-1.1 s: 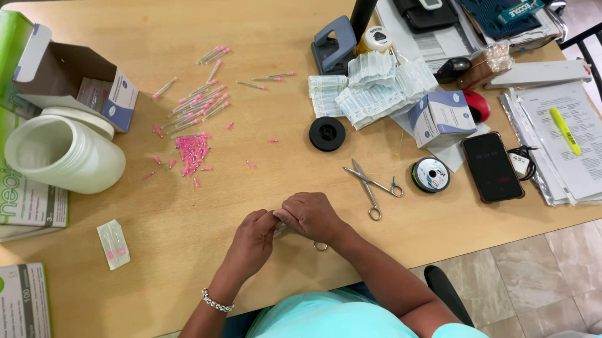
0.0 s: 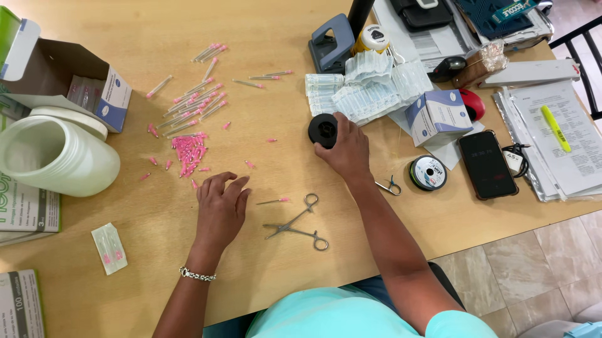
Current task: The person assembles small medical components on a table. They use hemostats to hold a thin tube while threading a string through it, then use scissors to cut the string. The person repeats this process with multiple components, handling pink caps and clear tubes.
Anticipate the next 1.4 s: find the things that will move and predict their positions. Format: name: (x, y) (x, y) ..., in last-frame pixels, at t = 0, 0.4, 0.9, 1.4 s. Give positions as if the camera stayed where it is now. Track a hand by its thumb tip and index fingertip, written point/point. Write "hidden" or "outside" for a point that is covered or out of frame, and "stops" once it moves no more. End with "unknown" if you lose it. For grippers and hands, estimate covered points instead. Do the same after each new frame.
black thread spool: (324, 131) (320, 134) (309, 162) (321, 175)
left hand: (247, 190)/(247, 179) (266, 192)/(264, 181) (287, 165)/(295, 156) (276, 157)/(284, 158)
right hand: (315, 144)/(335, 113) (305, 142)/(326, 114) (303, 186)/(327, 142) (314, 189)/(322, 158)

